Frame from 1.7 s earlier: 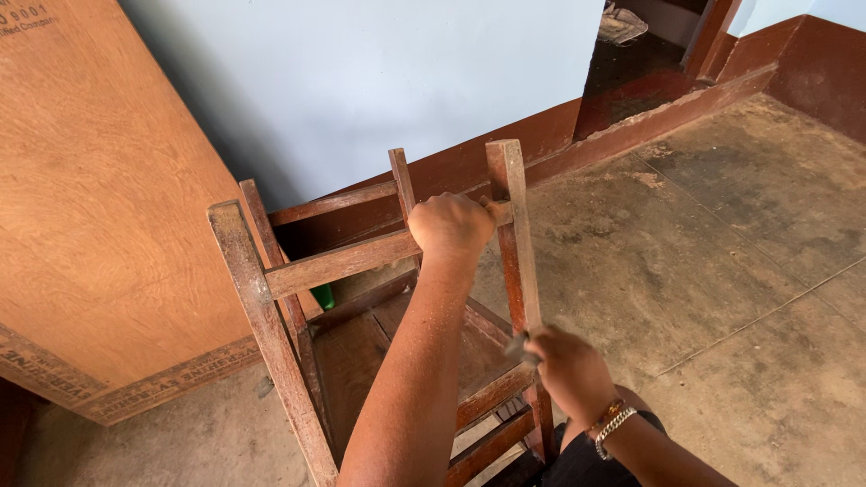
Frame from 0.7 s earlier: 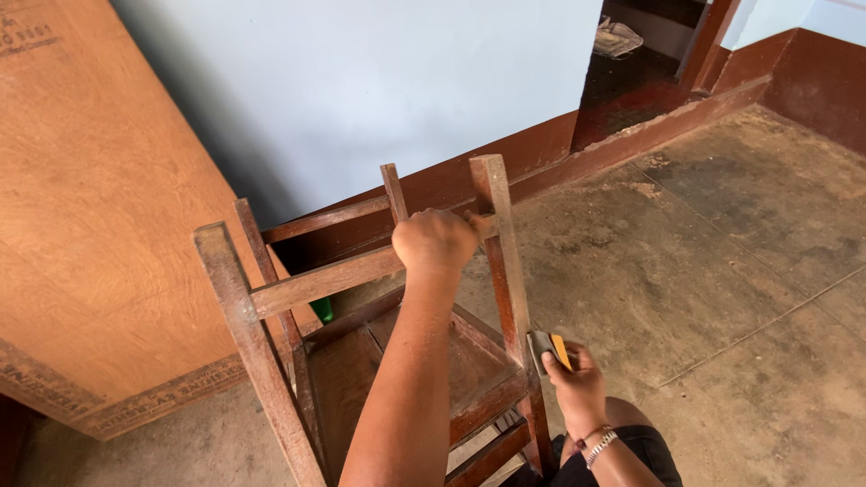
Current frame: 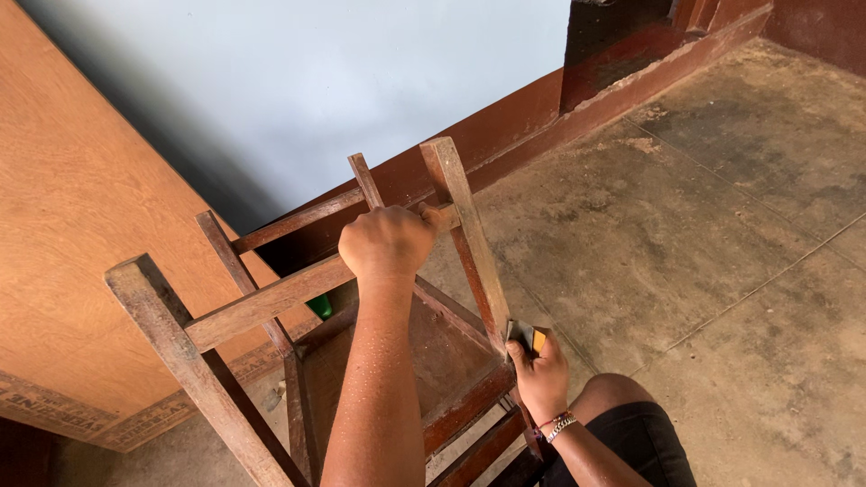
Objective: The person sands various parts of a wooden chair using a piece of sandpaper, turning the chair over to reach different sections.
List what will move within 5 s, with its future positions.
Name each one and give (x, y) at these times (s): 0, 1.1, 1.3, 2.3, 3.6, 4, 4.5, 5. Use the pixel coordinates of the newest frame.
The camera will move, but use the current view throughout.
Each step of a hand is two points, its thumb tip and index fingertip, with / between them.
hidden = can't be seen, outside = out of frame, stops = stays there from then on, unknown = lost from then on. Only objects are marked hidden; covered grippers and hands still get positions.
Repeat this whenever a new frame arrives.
wooden chair: (386, 358) (394, 349) (397, 347) (402, 352) (397, 349) (401, 347) (399, 343) (409, 339)
folded piece of sandpaper: (524, 340) (522, 364) (520, 379) (526, 365) (512, 362) (516, 371) (514, 368) (564, 328)
right hand: (509, 345)/(525, 342) (517, 358)/(525, 372) (511, 374)/(527, 390) (516, 360)/(528, 374) (499, 366)/(511, 382) (506, 375)/(521, 394) (506, 369)/(519, 383) (561, 324)/(561, 330)

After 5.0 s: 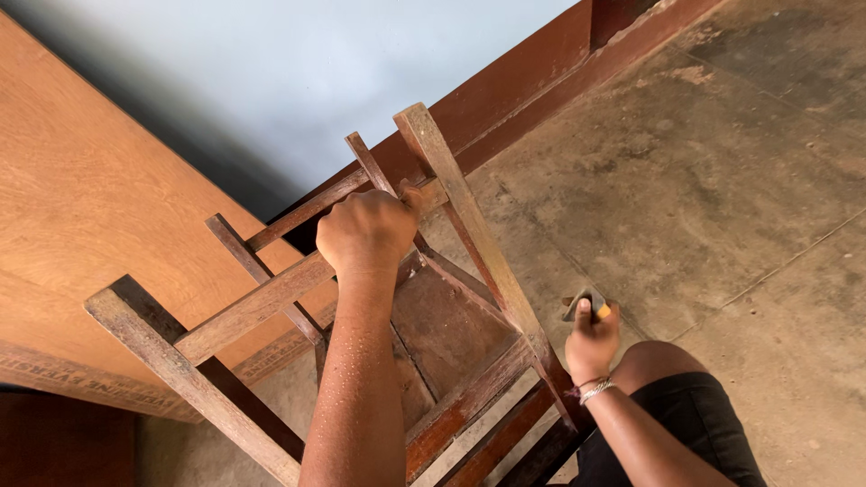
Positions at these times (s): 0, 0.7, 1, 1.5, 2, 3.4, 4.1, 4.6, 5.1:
folded piece of sandpaper: (587, 304) (546, 339) (542, 336) (515, 290) (515, 275) (451, 159) (494, 196) (490, 209) (516, 189)
left hand: (408, 182)/(387, 247) (408, 181)/(389, 247) (414, 182)/(391, 248) (421, 189)/(392, 250) (420, 190)/(396, 251) (422, 188)/(400, 244) (420, 190)/(401, 253) (371, 397)/(274, 420) (333, 409)/(315, 407)
right hand: (583, 300)/(584, 307) (534, 330)/(556, 343) (531, 328)/(548, 339) (509, 282)/(523, 296) (508, 261)/(524, 277) (432, 156)/(462, 175) (502, 202)/(475, 214) (476, 205)/(471, 231) (497, 182)/(492, 208)

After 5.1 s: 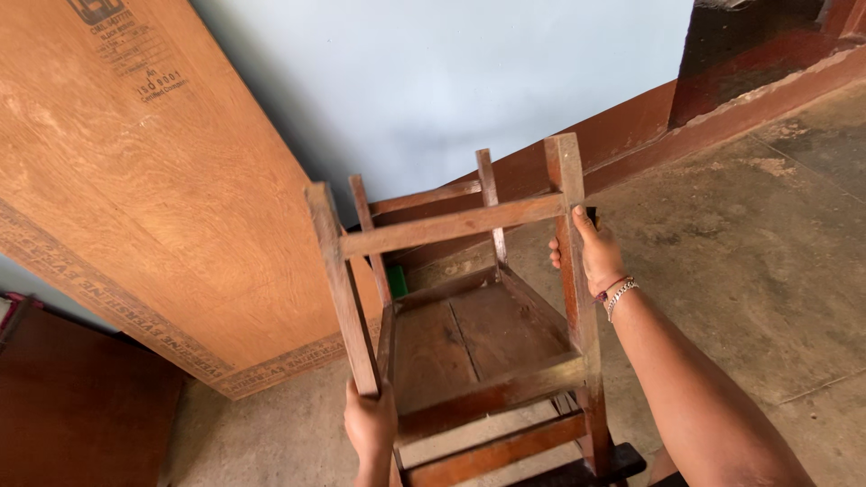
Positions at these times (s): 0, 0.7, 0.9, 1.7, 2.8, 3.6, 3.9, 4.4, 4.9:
wooden chair: (463, 331) (504, 292) (500, 293) (480, 334) (462, 316) (465, 315) (470, 318) (451, 335) (464, 337)
folded piece of sandpaper: (591, 216) (679, 198) (677, 205) (656, 258) hidden hidden (614, 333) (621, 167) (687, 199)
left hand: (383, 382)/(366, 377) (438, 311)/(421, 294) (437, 308)/(421, 291) (373, 306)/(389, 313) (347, 323)/(358, 306) (423, 346)/(414, 342) (415, 354)/(404, 337) (380, 389)/(368, 373) (363, 356)/(360, 341)
right hand: (577, 206)/(564, 230) (664, 183)/(646, 198) (658, 190)/(648, 204) (636, 249)/(616, 260) (543, 394)/(549, 395) (540, 406)/(542, 414) (593, 323)/(593, 335) (596, 167)/(610, 171) (663, 185)/(669, 197)

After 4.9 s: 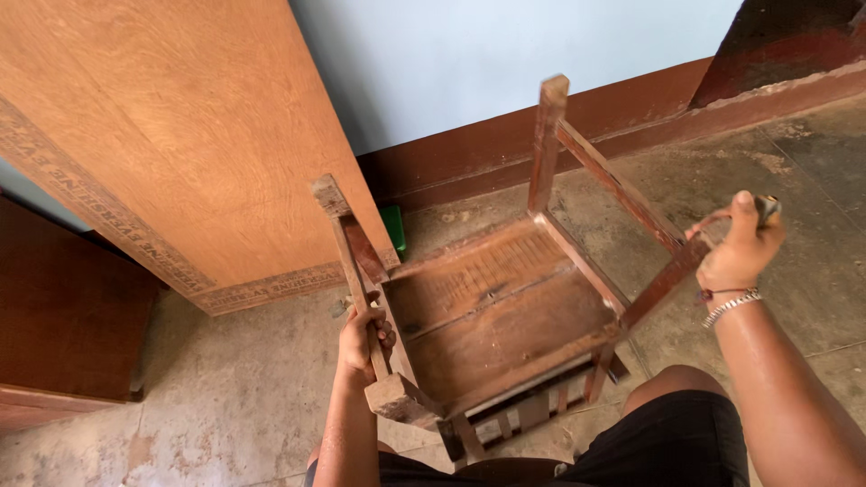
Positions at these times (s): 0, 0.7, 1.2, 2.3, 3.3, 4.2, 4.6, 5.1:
wooden chair: (494, 308) (518, 309) (503, 323) (506, 334) (497, 328) (500, 323) stops
folded piece of sandpaper: (766, 208) (751, 218) (721, 188) (429, 339) (392, 312) (403, 344) (395, 355) (403, 330)
left hand: (379, 311)/(376, 294) (339, 276)/(406, 285) (381, 310)/(404, 318) (357, 280)/(408, 292) (338, 280)/(398, 284) (338, 283)/(407, 290) (331, 282)/(404, 286) (330, 285)/(404, 287)
right hand: (745, 189)/(743, 202) (729, 213)/(728, 219) (702, 187)/(694, 203) (422, 352)/(437, 325) (389, 311)/(403, 316) (402, 334)/(419, 343) (392, 348)/(409, 352) (397, 318)/(416, 329)

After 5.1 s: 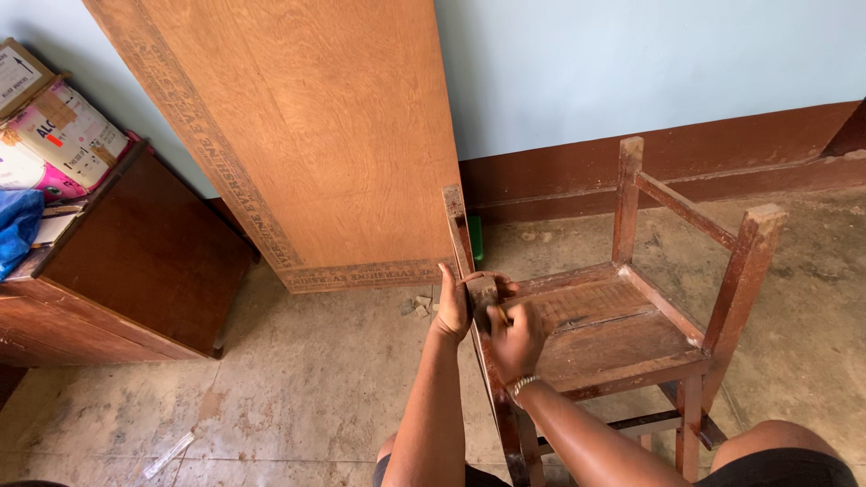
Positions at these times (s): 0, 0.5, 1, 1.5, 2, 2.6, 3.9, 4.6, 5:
wooden chair: (593, 322) (594, 327) (593, 323) (594, 321) (587, 311) (592, 313) (590, 314) (592, 311) (589, 305)
folded piece of sandpaper: (492, 317) (492, 302) (495, 321) (484, 347) (480, 321) (481, 304) (485, 341) (499, 379) (490, 382)
right hand: (489, 304)/(505, 318) (490, 298)/(508, 309) (492, 310)/(506, 320) (483, 338)/(497, 343) (477, 314)/(493, 321) (479, 305)/(498, 313) (483, 340)/(500, 344) (509, 379)/(515, 384) (489, 370)/(510, 377)

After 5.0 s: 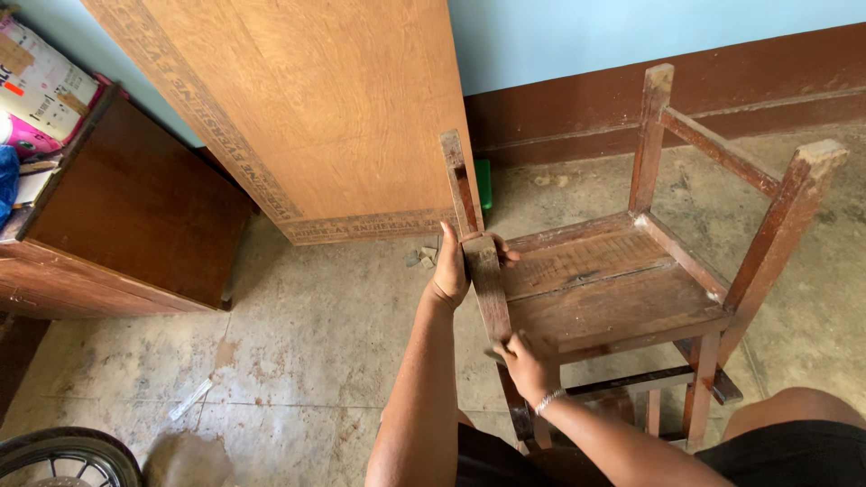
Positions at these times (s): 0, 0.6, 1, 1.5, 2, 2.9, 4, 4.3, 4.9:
wooden chair: (606, 277) (600, 273) (600, 269) (599, 268) (600, 266) (601, 272) (597, 291) (592, 307) (586, 311)
folded piece of sandpaper: (497, 353) (505, 345) (503, 346) (497, 363) (499, 358) (497, 355) (533, 367) (844, 188) (806, 242)
left hand: (436, 221)/(500, 245) (436, 224)/(501, 250) (433, 224)/(497, 247) (431, 222)/(496, 245) (430, 222)/(496, 243) (427, 229)/(494, 248) (485, 250)/(491, 254) (469, 256)/(486, 261) (445, 261)/(477, 287)
right hand: (496, 341)/(518, 348) (502, 338)/(521, 348) (498, 337)/(518, 348) (498, 360)/(504, 364) (500, 350)/(507, 356) (493, 350)/(506, 357) (547, 354)/(556, 360) outside/(865, 191) (810, 237)/(789, 226)

